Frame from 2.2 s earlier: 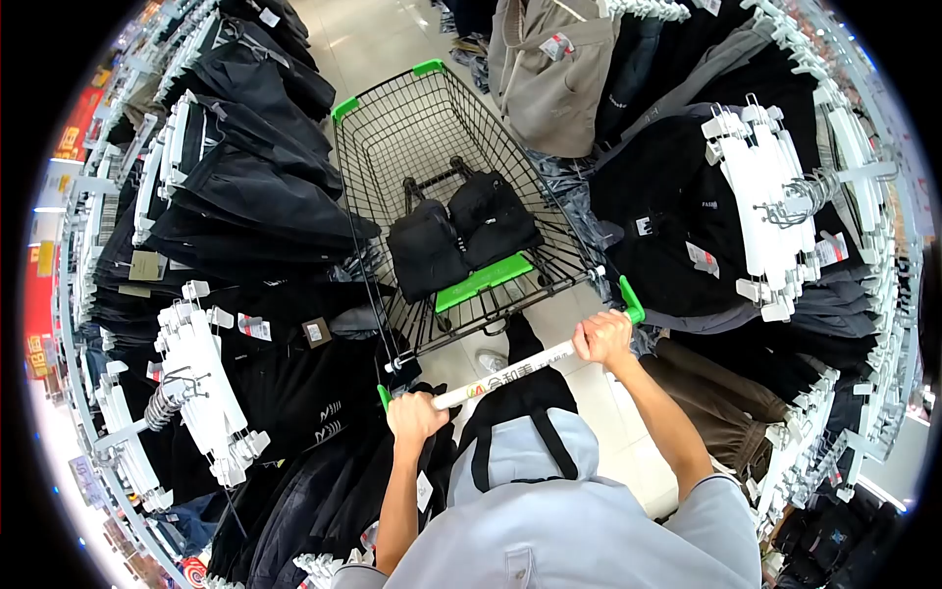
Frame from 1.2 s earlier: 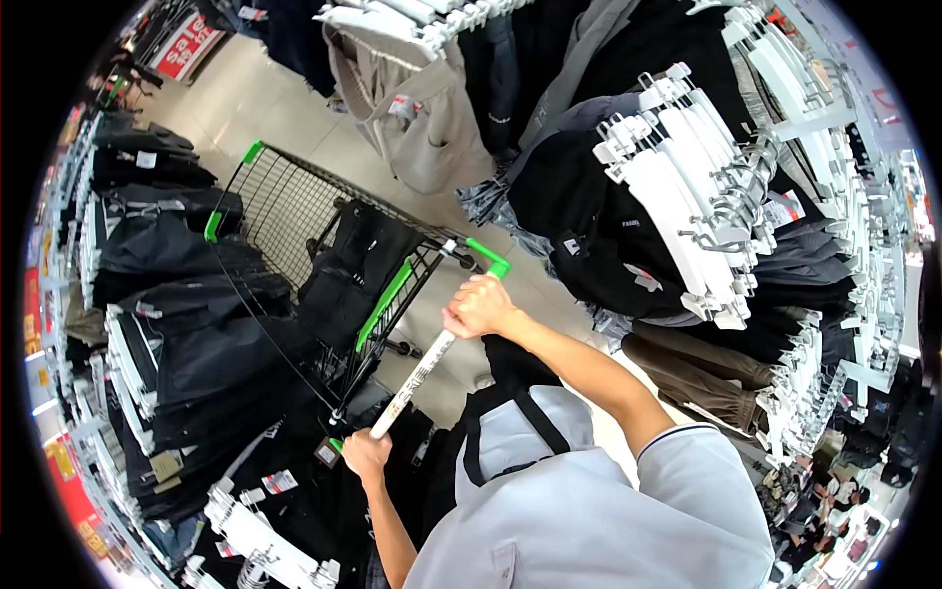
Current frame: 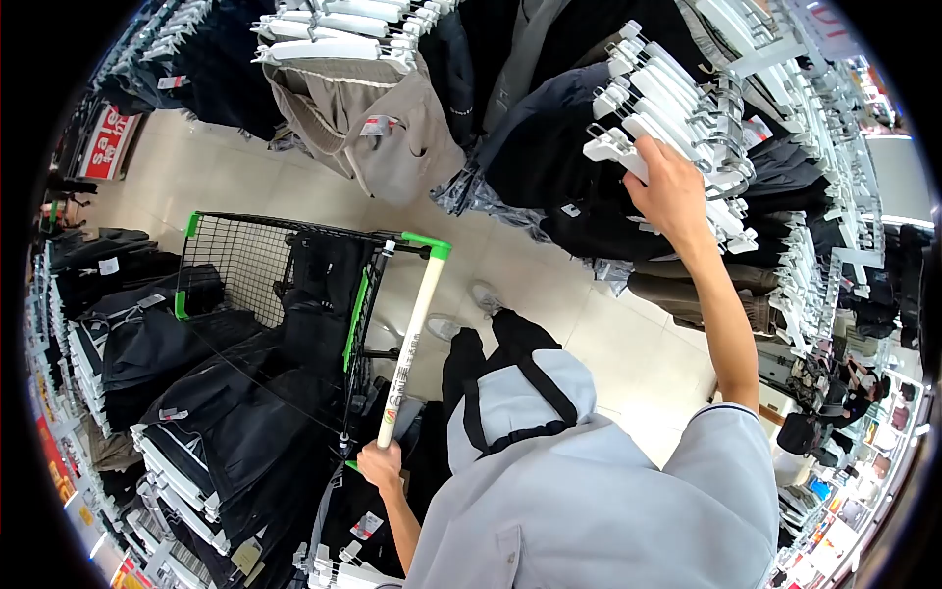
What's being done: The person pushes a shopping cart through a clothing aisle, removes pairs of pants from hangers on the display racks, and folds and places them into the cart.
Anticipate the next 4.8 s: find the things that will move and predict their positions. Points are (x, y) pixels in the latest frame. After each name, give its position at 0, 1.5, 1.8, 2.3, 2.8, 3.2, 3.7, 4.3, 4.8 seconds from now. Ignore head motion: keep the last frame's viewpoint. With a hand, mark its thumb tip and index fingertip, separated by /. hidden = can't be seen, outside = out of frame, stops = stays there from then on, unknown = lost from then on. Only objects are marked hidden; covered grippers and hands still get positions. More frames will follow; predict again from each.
shopping cart with green trim: (302, 309) (271, 286) (280, 276) (258, 274) stops
left hand: (386, 440)/(382, 445) (361, 436)/(359, 439) (361, 426)/(352, 430) (355, 205)/(340, 189) (419, 86)/(401, 98) (385, 128)/(376, 143) (372, 135)/(367, 156) (355, 155)/(345, 181) (322, 161)/(333, 169)
right hand: (633, 176)/(641, 153) (396, 286)/(414, 275) (403, 101)/(420, 102) (371, 69)/(422, 51) (380, 67)/(428, 52) (374, 64)/(419, 55) (232, 78)/(248, 58) (261, 78)/(290, 51) (224, 131)/(221, 105)

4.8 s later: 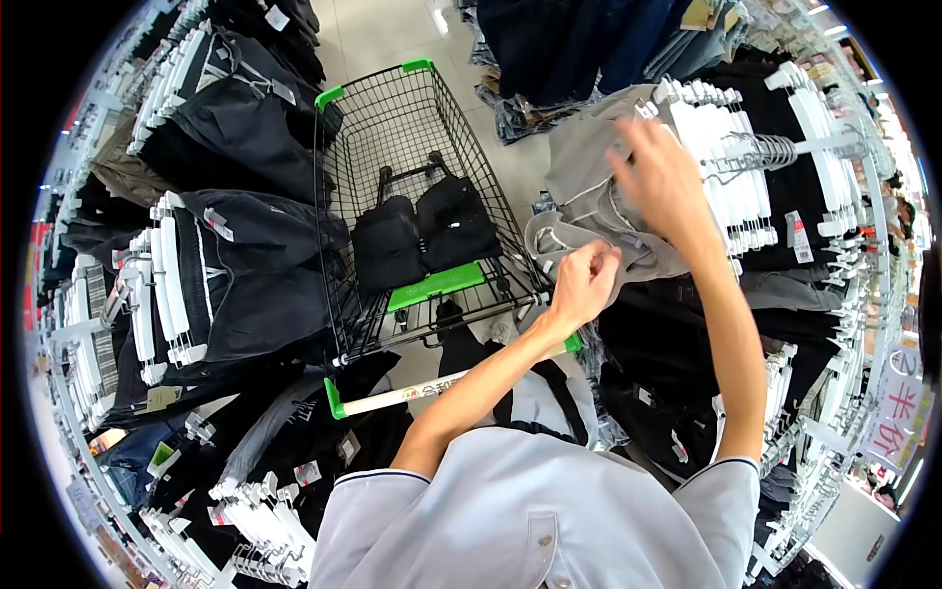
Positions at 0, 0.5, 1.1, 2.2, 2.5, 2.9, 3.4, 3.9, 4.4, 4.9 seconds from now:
khaki drawstring shorts: (596, 236) (687, 335) (702, 302) (704, 279) (690, 272) (686, 258) (652, 255) (548, 287) (502, 254) (371, 162)
left hand: (611, 257)/(608, 268) (731, 321)/(738, 314) (668, 274)/(690, 239) (654, 230)/(753, 183) (664, 171)/(709, 161) (667, 136)/(681, 105) (608, 203)/(657, 140) (527, 257)/(519, 214) (453, 203)/(446, 169) (599, 280)/(462, 152)
right hand: (608, 156)/(626, 130) (725, 347)/(736, 313) (825, 320)/(827, 311) (854, 297)/(850, 290) (825, 303)/(826, 292) (810, 287)/(819, 286) (804, 248)/(809, 235) (652, 318)/(671, 298) (583, 167)/(573, 183) (425, 170)/(438, 119)

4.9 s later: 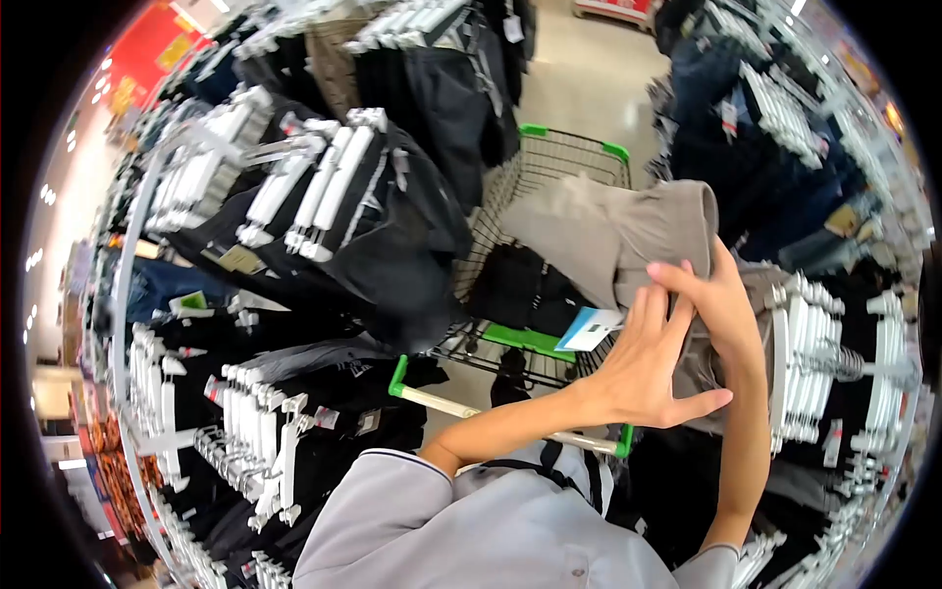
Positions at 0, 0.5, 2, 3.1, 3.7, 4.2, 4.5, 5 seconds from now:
khaki drawstring shorts: (633, 236) (634, 287) (582, 297) (598, 284) (604, 301) stops
khaki drawstring shorts: (726, 334) (726, 334) (726, 334) (726, 334) (726, 334) (713, 354) stops
left hand: (717, 398)/(683, 268) (534, 300)/(553, 310) (556, 285)/(578, 297) (582, 322)/(577, 313) (719, 455)/(723, 411) (722, 433)/(720, 419) (704, 413)/(700, 398) (682, 403)/(674, 397)
right hand: (658, 265)/(670, 231) (653, 290)/(657, 264) (601, 285)/(604, 264) (689, 421)/(695, 416) (753, 420)/(754, 426) (755, 418)/(751, 429) (761, 425)/(755, 430) (795, 306)/(799, 316)

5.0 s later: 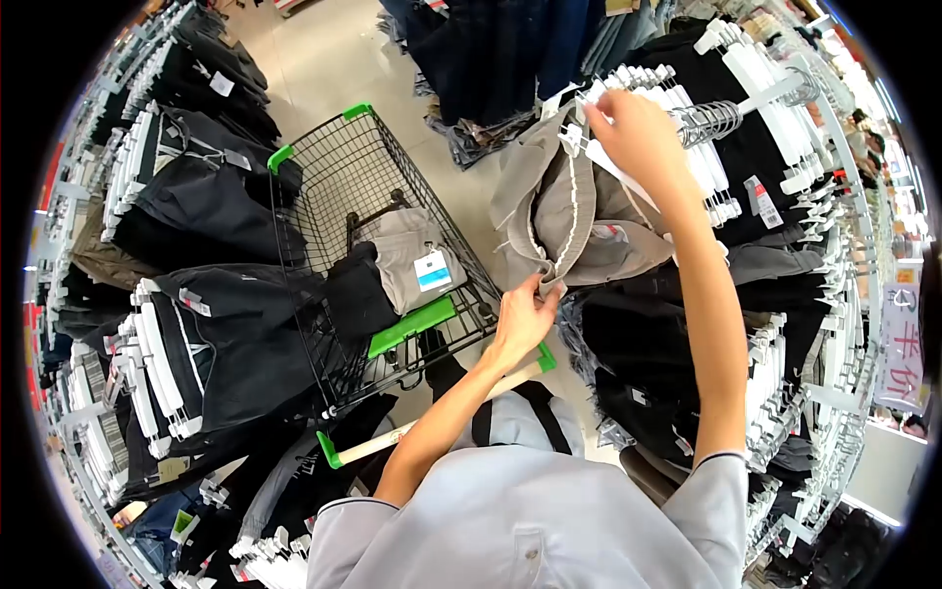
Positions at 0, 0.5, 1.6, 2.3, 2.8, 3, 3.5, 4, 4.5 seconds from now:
khaki drawstring shorts: (567, 214) (569, 211) (529, 289) (614, 358) (614, 319) (611, 278) (598, 244) (579, 249) (576, 253)
left hand: (557, 287)/(548, 286) (544, 291)/(536, 293) (596, 328)/(589, 320) (568, 339)/(603, 269) (560, 282)/(574, 261) (569, 264)/(581, 237) (677, 327)/(627, 229) (588, 263)/(589, 262) (602, 300)/(599, 291)
right hand: (589, 110)/(605, 114) (571, 112)/(590, 95) (536, 307)/(562, 271) (657, 386)/(641, 346) (710, 335)/(695, 287) (707, 291)/(704, 253) (634, 241)/(630, 235) (604, 250)/(612, 220) (598, 287)/(599, 251)

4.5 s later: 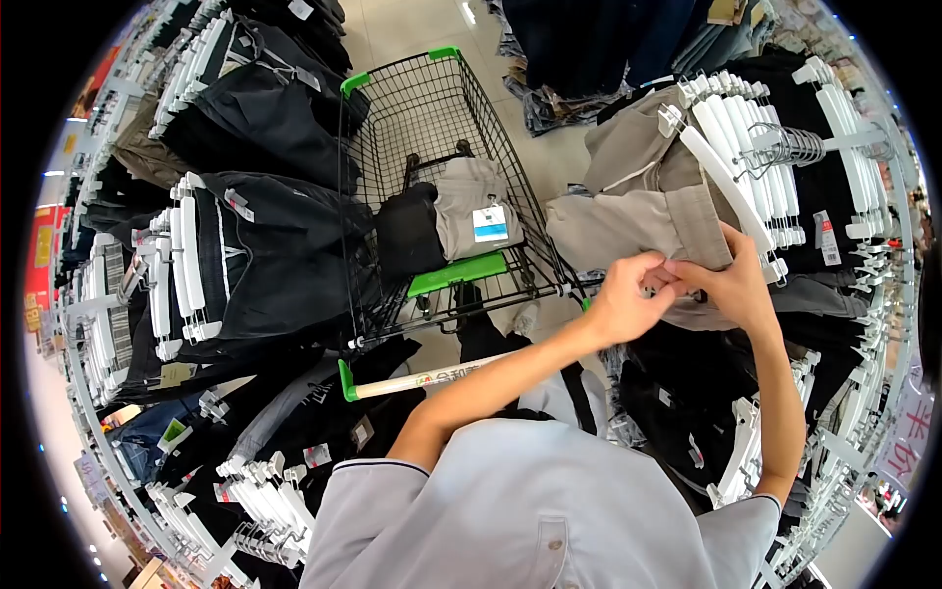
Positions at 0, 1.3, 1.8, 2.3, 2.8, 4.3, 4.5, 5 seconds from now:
shopping cart with green trim: (442, 203) (442, 203) (442, 203) (442, 203) (442, 203) (407, 208) (408, 191) (398, 180)
khaki drawstring shorts: (648, 236) (594, 273) (528, 235) (478, 216) (470, 206) (478, 168) stops
left hand: (675, 283)/(674, 274) (538, 235)/(556, 223) (485, 254)/(489, 196) (459, 236)/(454, 211) (467, 227)/(449, 231) (345, 339)/(340, 330) (340, 322)/(335, 311) (345, 304)/(332, 308)
right hand: (679, 268)/(683, 235) (638, 324)/(622, 287) (514, 231)/(480, 186) (458, 197)/(444, 168) (460, 211)/(456, 191) (512, 309)/(534, 303) (510, 288)/(533, 291) (501, 259)/(510, 254)

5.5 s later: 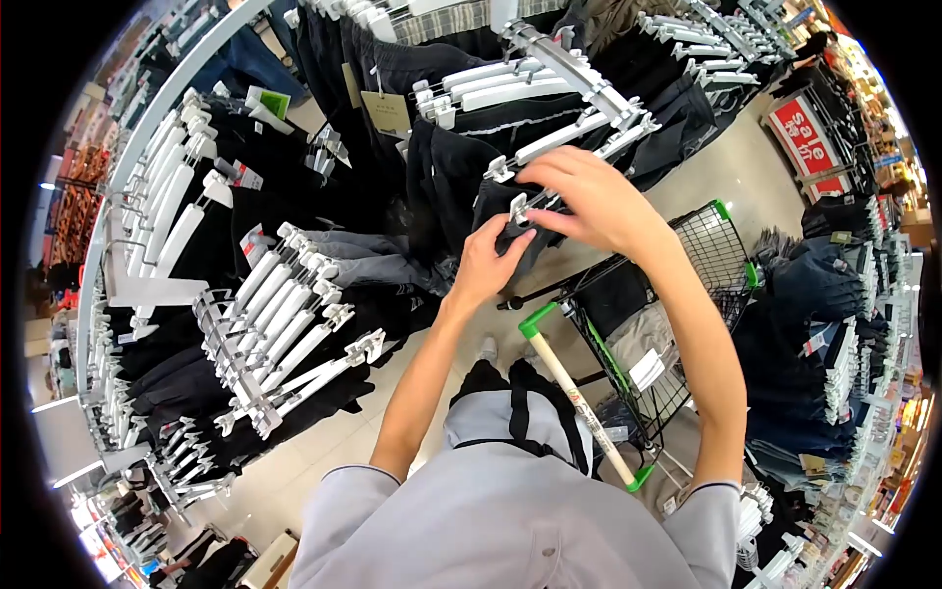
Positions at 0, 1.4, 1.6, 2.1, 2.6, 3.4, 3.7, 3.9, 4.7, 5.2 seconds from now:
dark gray shorts: (537, 243) (505, 241) (503, 240) (526, 241) (554, 238) (523, 233) (556, 200) (589, 162) (696, 219) (790, 215)
left hand: (531, 235)/(518, 223) (482, 252)/(479, 247) (481, 251)/(478, 250) (501, 258)/(495, 248) (542, 249)/(536, 245) (479, 226)/(400, 172) (505, 183)/(457, 127) (732, 55)/(658, 42) (786, 454)/(829, 349) (584, 279)/(631, 302)
right hand: (533, 211)/(532, 180) (622, 178)/(623, 155) (625, 184)/(626, 159) (649, 165)/(652, 140) (667, 164)/(667, 162) (696, 231)/(719, 212) (801, 234)/(836, 221) (850, 177)/(866, 176) (824, 373)/(829, 290) unknown

